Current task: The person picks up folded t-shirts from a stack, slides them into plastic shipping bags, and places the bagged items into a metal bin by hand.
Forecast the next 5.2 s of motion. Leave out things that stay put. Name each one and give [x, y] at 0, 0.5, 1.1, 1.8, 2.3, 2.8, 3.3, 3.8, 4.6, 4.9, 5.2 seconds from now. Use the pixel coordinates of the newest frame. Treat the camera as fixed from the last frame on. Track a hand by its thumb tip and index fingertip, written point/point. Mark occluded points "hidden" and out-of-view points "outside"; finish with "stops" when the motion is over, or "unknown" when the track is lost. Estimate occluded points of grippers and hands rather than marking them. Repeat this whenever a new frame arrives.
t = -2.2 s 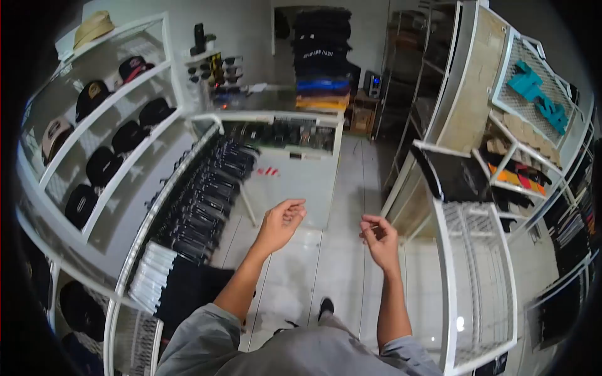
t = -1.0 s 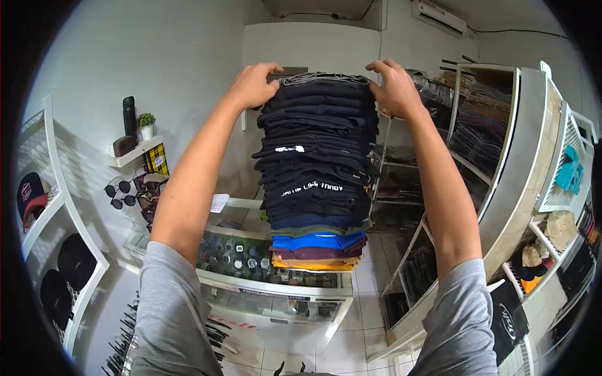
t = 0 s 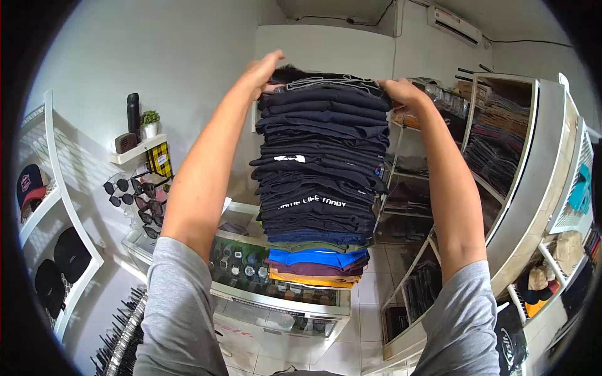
grey acid-wash t-shirt with HUG print: [329, 77] [332, 73] [330, 68] [336, 74] [339, 73] [338, 67] [335, 50] [341, 63] [341, 106] [343, 113] [341, 147]
left hand: [279, 48]/[280, 59] [290, 61]/[291, 66] [290, 53]/[290, 58] [300, 77]/[295, 77] [296, 72]/[289, 68] [300, 71]/[296, 69] [314, 79]/[301, 60] [292, 75]/[299, 59] [266, 113]/[271, 105] [285, 117]/[293, 106] [286, 162]/[294, 133]
right hand: [377, 80]/[381, 93] [374, 70]/[375, 74] [378, 60]/[379, 62] [376, 77]/[381, 67] [378, 73]/[374, 69] [368, 76]/[372, 65] [370, 38]/[382, 35] [384, 71]/[392, 65] [417, 123]/[402, 123] [410, 120]/[403, 118] [403, 148]/[399, 134]

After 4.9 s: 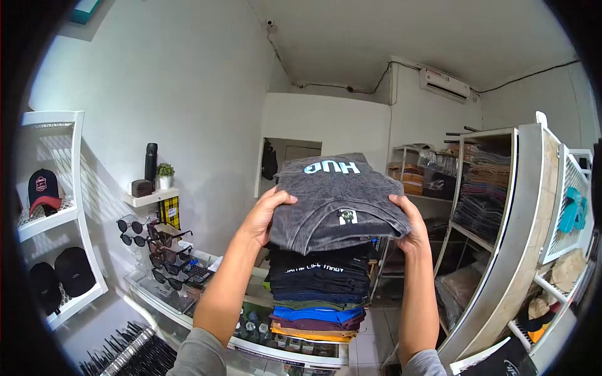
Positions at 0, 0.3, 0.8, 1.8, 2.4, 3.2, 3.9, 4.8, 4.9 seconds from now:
grey acid-wash t-shirt with HUG print: [337, 199] [335, 224] [334, 292] outside hidden hidden hidden hidden hidden
black plastic shipping bag with logo: [508, 363] [508, 363] [508, 363] [508, 363] [508, 363] [452, 336] outside hidden hidden
left hand: [294, 199]/[300, 188] [294, 234]/[300, 210] [297, 295]/[302, 273] outside unknown
right hand: [392, 197]/[387, 195] [384, 221]/[383, 210] [386, 306]/[386, 279] unknown

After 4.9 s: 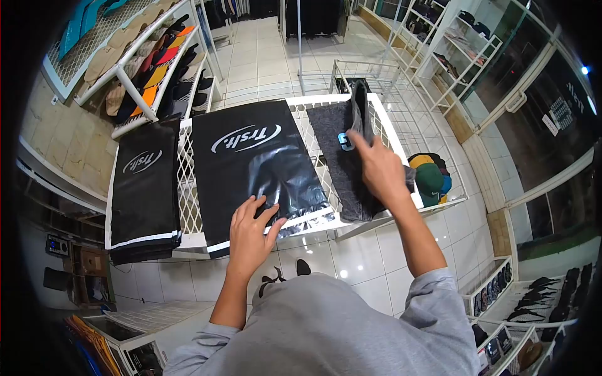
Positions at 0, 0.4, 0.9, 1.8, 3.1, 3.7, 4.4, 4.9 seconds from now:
grey acid-wash t-shirt with HUG print: [353, 158] [351, 150] [371, 146] [312, 231] [313, 243] [319, 215] hidden hidden
black plastic shipping bag with logo: [258, 171] [260, 167] [257, 168] [258, 162] [248, 163] [262, 155] [262, 170] [255, 180]
left hand: [281, 221]/[275, 207] [247, 233]/[243, 218] [239, 226]/[236, 221] [240, 189]/[240, 189] [257, 221]/[258, 211] [283, 244]/[277, 246] [280, 260]/[276, 247] [228, 242]/[203, 220]
right hand: [363, 157]/[357, 133] [346, 187]/[345, 157] [383, 170]/[380, 149] [370, 279]/[358, 260] [293, 224]/[291, 208] [328, 204]/[348, 186] [297, 211]/[295, 206] [320, 204]/[324, 188]

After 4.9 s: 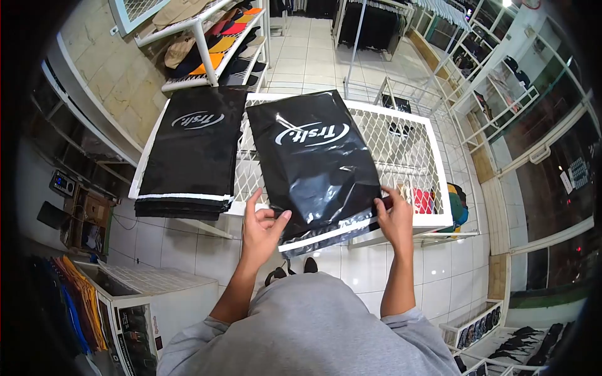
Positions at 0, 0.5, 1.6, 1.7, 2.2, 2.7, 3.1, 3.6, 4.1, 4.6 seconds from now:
black plastic shipping bag with logo: [315, 167] [329, 167] [356, 283] [383, 295] [519, 303] [529, 260] [536, 211] [527, 178] [519, 164] [487, 134]
left hand: [287, 217]/[263, 192] [277, 207]/[258, 185] [305, 246]/[309, 233] [331, 253]/[334, 239] [495, 277]/[493, 271] [512, 250]/[510, 249] [518, 209]/[516, 209] [511, 182]/[508, 179] [504, 166]/[499, 164] [469, 138]/[463, 134]
right hand: [377, 201]/[382, 189] [380, 203]/[386, 185] [380, 247]/[374, 245] [397, 257]/[392, 250] [499, 305]/[500, 298] [516, 272]/[514, 270] [528, 226]/[526, 224] [518, 186]/[516, 184] [506, 159]/[505, 159] [478, 136]/[476, 136]

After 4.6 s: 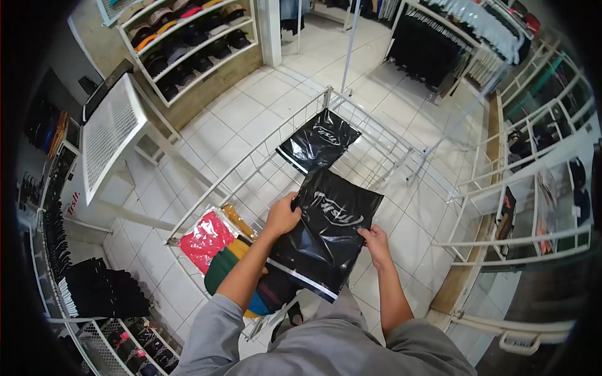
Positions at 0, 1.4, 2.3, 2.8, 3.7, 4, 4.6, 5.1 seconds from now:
black plastic shipping bag with logo: [325, 230] [324, 139] [319, 136] [320, 142] [329, 149] stops
left hand: [298, 208]/[296, 195] [314, 152]/[308, 139] [314, 148]/[305, 139] unknown
right hand: [360, 228]/[359, 227] [343, 156]/[343, 159] [327, 123]/[333, 114] [345, 144]/[352, 138] [324, 215]/[325, 205] [301, 308]/[296, 302] [215, 362]/[209, 356] [132, 322]/[129, 318]

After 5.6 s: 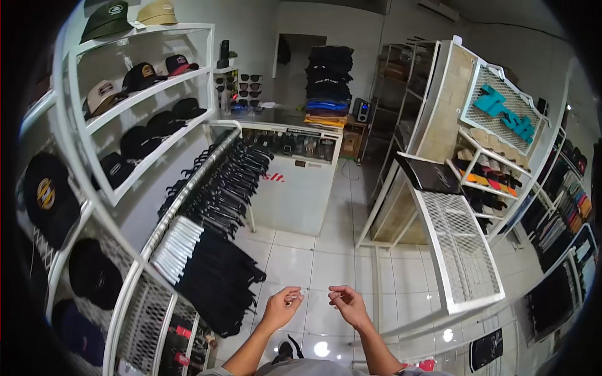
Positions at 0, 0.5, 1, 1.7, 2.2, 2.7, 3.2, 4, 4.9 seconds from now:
left hand: [303, 300]/[300, 292] [325, 162]/[325, 155] [331, 72]/[328, 68] [340, 60]/[337, 50] [340, 62]/[338, 54] [334, 59]/[333, 53] [334, 60]/[332, 55] [333, 61]/[331, 55] [326, 52]/[324, 45]
right hand: [333, 297]/[331, 290] [360, 166]/[359, 162] [359, 74]/[359, 70] [347, 50]/[348, 43] [345, 43]/[346, 40] [347, 49]/[348, 45] [345, 44]/[348, 43] [337, 48]/[341, 44] [344, 47]/[344, 44]

